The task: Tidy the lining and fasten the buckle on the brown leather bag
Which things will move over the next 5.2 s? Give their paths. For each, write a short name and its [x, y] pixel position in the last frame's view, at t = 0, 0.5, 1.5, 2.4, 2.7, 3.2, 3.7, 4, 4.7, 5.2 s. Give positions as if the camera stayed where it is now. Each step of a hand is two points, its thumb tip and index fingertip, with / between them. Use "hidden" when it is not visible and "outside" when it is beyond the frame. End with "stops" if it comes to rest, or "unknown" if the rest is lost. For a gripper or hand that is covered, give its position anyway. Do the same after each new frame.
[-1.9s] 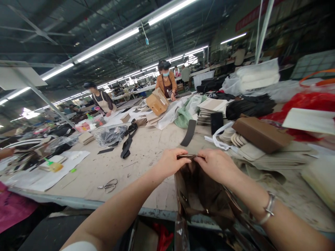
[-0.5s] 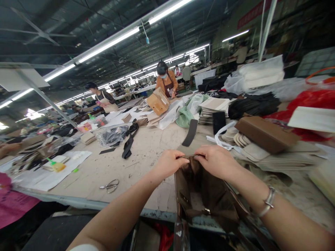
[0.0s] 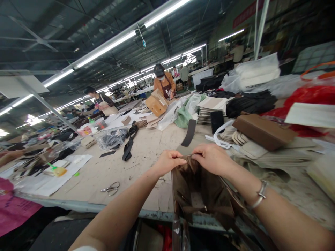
brown leather handbag: [202, 194] [206, 193] [211, 197] [211, 197] [211, 195] stops
left hand: [186, 162]/[184, 164] [187, 162]/[184, 166] [190, 167]/[189, 160] [191, 165]/[191, 161] [189, 158]/[191, 161] [190, 156]/[189, 159] [190, 155]/[190, 160] [193, 160]/[191, 162] [188, 160]/[189, 157] [191, 166]/[191, 164]
right hand: [195, 155]/[193, 158] [196, 155]/[195, 159] [192, 160]/[185, 159] [195, 158]/[194, 161] [195, 158]/[193, 162] [195, 157]/[196, 161] [197, 157]/[196, 160] [199, 155]/[196, 157] [198, 157]/[193, 153] [197, 159]/[194, 161]

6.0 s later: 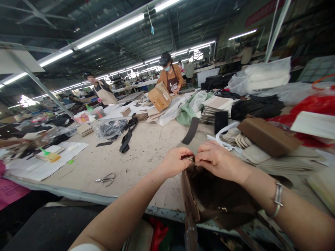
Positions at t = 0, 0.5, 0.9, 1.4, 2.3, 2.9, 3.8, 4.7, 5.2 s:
brown leather handbag: [215, 195] [216, 195] [217, 194] [217, 193] [216, 193] [214, 194] [214, 194] [209, 197] [161, 178]
left hand: [190, 162]/[195, 159] [193, 161]/[195, 161] [193, 159]/[194, 161] [193, 159]/[193, 161] [189, 155]/[190, 158] [191, 155]/[191, 158] [195, 156]/[194, 160] [192, 155]/[186, 162] unknown
right hand: [198, 161]/[200, 166] [200, 159]/[200, 163] [204, 158]/[204, 156] [200, 158]/[198, 157] [198, 160]/[195, 148] [200, 159]/[196, 149] [218, 162]/[212, 157] [224, 163]/[215, 162] [209, 178]/[193, 172]

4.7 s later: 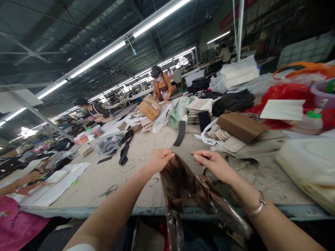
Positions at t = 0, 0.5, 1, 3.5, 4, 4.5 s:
brown leather handbag: [188, 187] [149, 179] [166, 175] hidden [182, 190] [179, 181]
right hand: [194, 157]/[191, 158] [184, 171]/[176, 169] [177, 190]/[174, 181] unknown

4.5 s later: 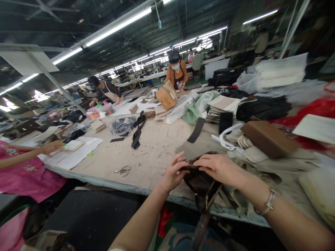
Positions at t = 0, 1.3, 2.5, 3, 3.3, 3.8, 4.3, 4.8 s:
left hand: [188, 172]/[189, 166] [189, 173]/[194, 170] [190, 170]/[191, 165] [190, 165]/[186, 156] [190, 163]/[187, 153] [190, 164]/[190, 156] [189, 167]/[187, 153] [190, 168]/[188, 154]
right hand: [201, 167]/[193, 167] [201, 169]/[198, 170] [198, 161]/[200, 164] [198, 159]/[201, 163] [203, 162]/[207, 163] [207, 156]/[210, 159] stops

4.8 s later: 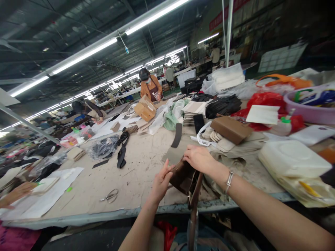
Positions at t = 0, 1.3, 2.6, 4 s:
brown leather handbag: [186, 180] [187, 175] [186, 175] [197, 182]
left hand: [171, 173]/[168, 160] [180, 161]/[178, 168] [188, 152]/[188, 154] unknown
right hand: [184, 156]/[188, 159] [190, 151]/[192, 153] [192, 152]/[189, 136] [219, 171]/[208, 148]

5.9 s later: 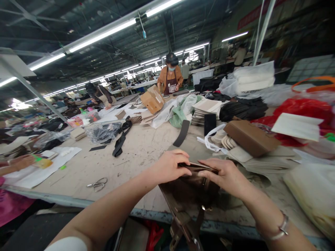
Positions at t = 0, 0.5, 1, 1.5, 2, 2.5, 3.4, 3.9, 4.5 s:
brown leather handbag: [189, 195] [188, 195] [187, 192] [189, 193] [187, 192] [189, 193] [188, 192] [192, 194] [199, 195]
left hand: [191, 172]/[190, 168] [189, 172]/[186, 174] [188, 165]/[183, 170] [188, 163]/[182, 166] [187, 162]/[185, 163] [183, 168]/[185, 162] [184, 161]/[184, 163] [180, 171]/[181, 155] [188, 162]/[187, 163]
right hand: [201, 173]/[196, 164] [201, 171]/[196, 170] [201, 167]/[199, 172] [199, 172]/[200, 172] [194, 165]/[199, 171] [194, 164]/[201, 171] [189, 164]/[193, 165] [196, 164]/[203, 172] [195, 168]/[199, 160]

